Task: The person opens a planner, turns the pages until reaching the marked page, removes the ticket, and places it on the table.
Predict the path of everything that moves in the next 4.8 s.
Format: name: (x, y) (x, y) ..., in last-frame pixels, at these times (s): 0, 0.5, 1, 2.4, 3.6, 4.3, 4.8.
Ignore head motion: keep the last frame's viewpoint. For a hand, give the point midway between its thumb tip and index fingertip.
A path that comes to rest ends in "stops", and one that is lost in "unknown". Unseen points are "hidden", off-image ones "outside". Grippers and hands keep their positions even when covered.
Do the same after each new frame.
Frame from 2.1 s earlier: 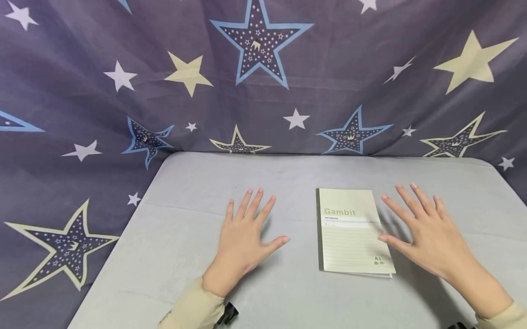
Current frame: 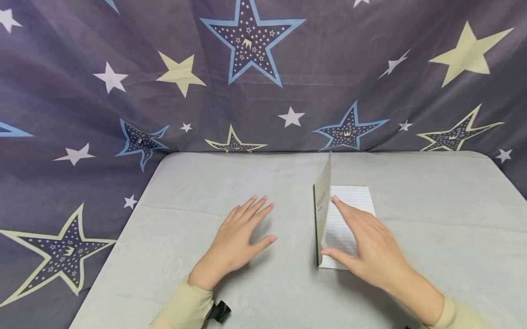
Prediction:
pale green Gambit notebook: (342, 226) (322, 224) (318, 224) stops
left hand: (269, 219) (250, 216) (262, 239) (260, 243) (258, 241) (249, 227) (262, 239)
right hand: (323, 223) (290, 249) (295, 264) (360, 252) (322, 229) (295, 264) (313, 259)

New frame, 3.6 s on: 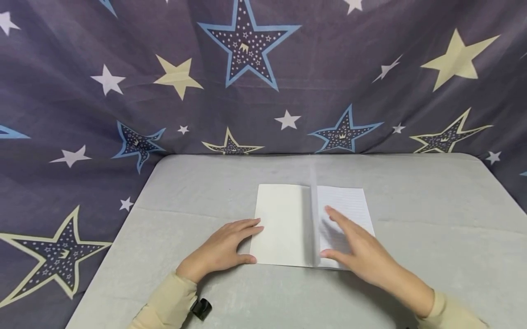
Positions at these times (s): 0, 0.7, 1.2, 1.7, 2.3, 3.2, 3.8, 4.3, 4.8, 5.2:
left hand: (254, 242) (246, 228) (259, 241) unknown
right hand: (318, 229) (292, 265) (309, 259) (354, 254) (349, 248) (300, 253) (299, 272) (329, 261) (362, 256) (361, 256)

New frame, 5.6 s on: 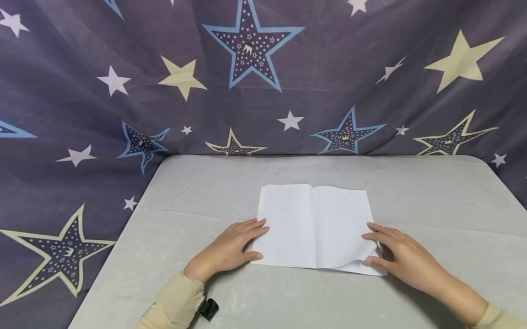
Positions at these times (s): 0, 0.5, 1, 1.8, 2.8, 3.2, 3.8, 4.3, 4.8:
right hand: (357, 248) (348, 226) (302, 260) (302, 277) (364, 256) (360, 253) (352, 230) (305, 254) (305, 268)

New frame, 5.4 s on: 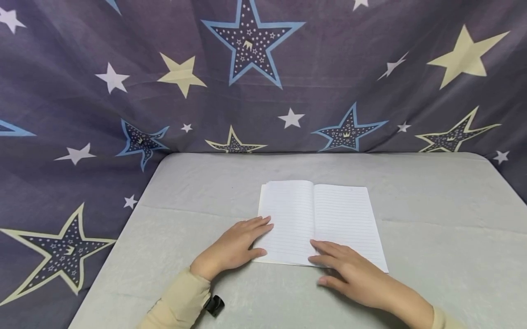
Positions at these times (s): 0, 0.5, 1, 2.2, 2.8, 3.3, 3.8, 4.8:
left hand: (264, 237) (262, 237) (262, 238) (262, 238) (253, 236) (247, 227) (263, 238) (263, 238)
right hand: (309, 268) (349, 254) (367, 255) (339, 230) (302, 261) (301, 267) (311, 266) (357, 249)

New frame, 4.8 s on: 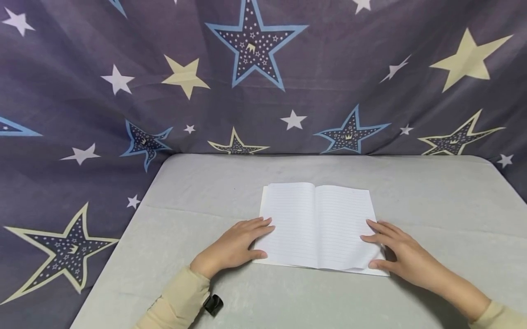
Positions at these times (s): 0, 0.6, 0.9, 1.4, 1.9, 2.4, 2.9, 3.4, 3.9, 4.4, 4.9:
left hand: (265, 240) (265, 239) (264, 240) (251, 235) (258, 229) (264, 239) unknown
right hand: (359, 252) (350, 224) (321, 244) (308, 274) (308, 275) (320, 269) (358, 256) (362, 251) (355, 229) (316, 234) (304, 256)

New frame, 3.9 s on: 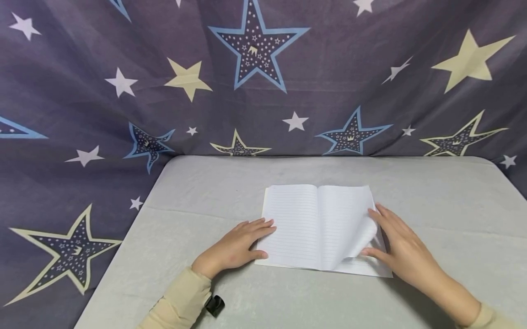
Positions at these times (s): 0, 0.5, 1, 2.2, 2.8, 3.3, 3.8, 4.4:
left hand: (266, 240) (265, 240) (251, 229) unknown
right hand: (357, 231) (318, 235) (307, 258) (362, 256) (364, 254) (361, 227) (318, 246) (309, 275)

